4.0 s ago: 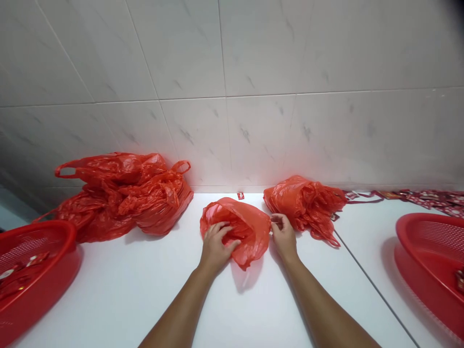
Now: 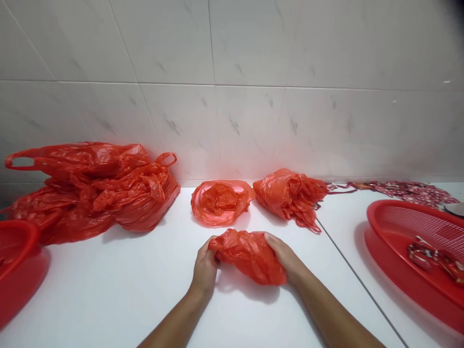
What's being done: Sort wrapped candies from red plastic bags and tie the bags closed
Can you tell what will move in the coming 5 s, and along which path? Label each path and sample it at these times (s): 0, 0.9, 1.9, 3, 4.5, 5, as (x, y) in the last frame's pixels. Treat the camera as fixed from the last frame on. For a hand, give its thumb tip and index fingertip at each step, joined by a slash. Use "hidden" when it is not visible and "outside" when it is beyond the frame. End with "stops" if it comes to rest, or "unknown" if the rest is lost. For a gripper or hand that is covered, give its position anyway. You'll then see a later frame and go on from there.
red plastic bag: (248, 255) (251, 251) (248, 259) (249, 267) (249, 251) (249, 252)
left hand: (220, 240)/(223, 250) (208, 241)/(208, 231) (241, 281)/(228, 245) (240, 261)/(236, 284) (232, 252)/(228, 234) (232, 252)/(229, 235)
right hand: (264, 232)/(255, 236) (282, 236)/(275, 235) (288, 233)/(295, 220) (249, 285)/(252, 244) unknown

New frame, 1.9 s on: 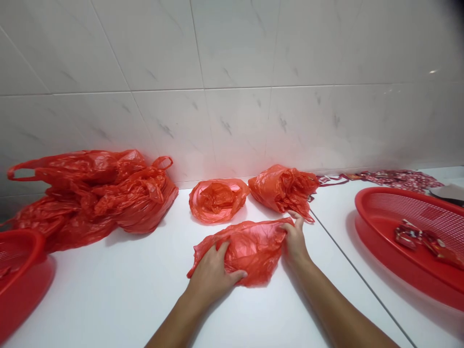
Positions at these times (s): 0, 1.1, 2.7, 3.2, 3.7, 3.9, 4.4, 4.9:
red plastic bag: (245, 251) (246, 259) (247, 245) (247, 246) (247, 246) (250, 248) (244, 284) (245, 291)
handful of wrapped candies: (423, 241) (423, 241) hidden hidden (435, 192) (422, 173) (267, 243) (259, 262)
left hand: (240, 272)/(227, 240) (236, 253)/(234, 275) (231, 247)/(226, 231) (231, 247)/(227, 232) (231, 248)/(227, 232) (232, 249)/(228, 237) (226, 247)/(228, 247) (228, 253)/(236, 252)
right hand: (282, 225)/(288, 213) (248, 276)/(249, 238) unknown

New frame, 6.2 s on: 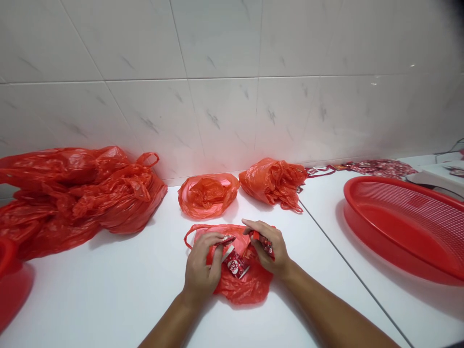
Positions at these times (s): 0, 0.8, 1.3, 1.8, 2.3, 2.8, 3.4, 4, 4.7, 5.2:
red plastic bag: (241, 273) (241, 273) (241, 273) (241, 273) (241, 273) (241, 273) (241, 273) (241, 273) (227, 262) (203, 265)
handful of wrapped candies: (245, 256) (243, 260) (243, 261) (235, 261) (241, 260) (238, 259) (235, 252) (231, 253) (231, 252) (233, 248)
left hand: (219, 247)/(225, 243) (225, 252)/(234, 249) (228, 256)/(232, 240) (213, 248)/(215, 240) (223, 263)/(228, 260) (223, 264)/(225, 262) (234, 258)/(228, 257) (222, 258)/(225, 247) (196, 243)/(194, 246) (149, 229)/(153, 218)
right hand: (250, 239)/(242, 222) (246, 257)/(238, 228) (248, 247)/(238, 228) (248, 233)/(245, 223) (255, 222)/(262, 214) (254, 223)/(251, 220) (251, 233)/(245, 217) (249, 263)/(224, 243) (265, 227)/(266, 235) (271, 213)/(274, 217)

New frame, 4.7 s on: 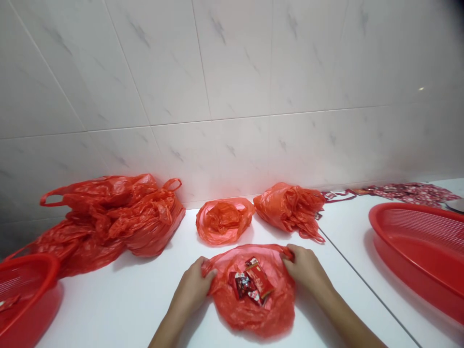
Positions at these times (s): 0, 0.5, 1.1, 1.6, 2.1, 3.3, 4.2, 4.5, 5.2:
red plastic bag: (252, 290) (240, 285) (251, 275) (248, 280) (254, 288) (269, 306) (261, 305) (271, 306) (278, 315)
handful of wrapped candies: (251, 282) (254, 277) (258, 270) hidden hidden hidden hidden hidden hidden
left hand: (216, 268)/(213, 271) (179, 249)/(181, 239) (229, 273)/(228, 248) (213, 260)/(218, 261) (228, 280)/(237, 254) (251, 271)/(238, 292) (249, 278)/(259, 270) (257, 288)/(263, 293) (257, 300)/(280, 309)
right hand: (287, 256)/(289, 265) (293, 240)/(296, 244) (297, 250)/(287, 231) (288, 256)/(306, 222) (289, 249)/(305, 222) (254, 335)/(249, 254) (262, 283)/(251, 327) (272, 256)/(262, 283) (265, 291)/(268, 296)

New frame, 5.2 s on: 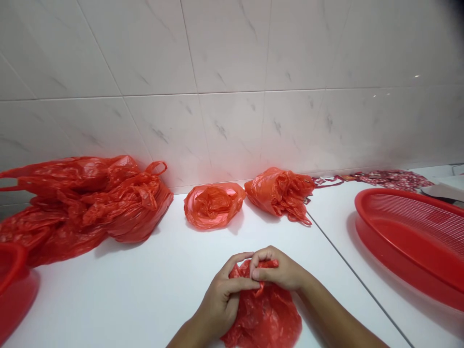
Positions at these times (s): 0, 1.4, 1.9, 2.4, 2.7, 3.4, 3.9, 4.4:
red plastic bag: (262, 309) (250, 293) (222, 257) (228, 269) (242, 275) (238, 284) stops
left hand: (242, 283)/(264, 291) (219, 245)/(218, 258) (177, 233)/(173, 236) (208, 243)/(202, 231) (237, 272)/(234, 246) (230, 280)/(239, 261) (226, 250)/(230, 264) (227, 257)/(231, 249)
right hand: (251, 276)/(253, 280) (266, 243)/(262, 254) (278, 230)/(271, 245) (272, 234)/(259, 240) (278, 228)/(260, 232) unknown

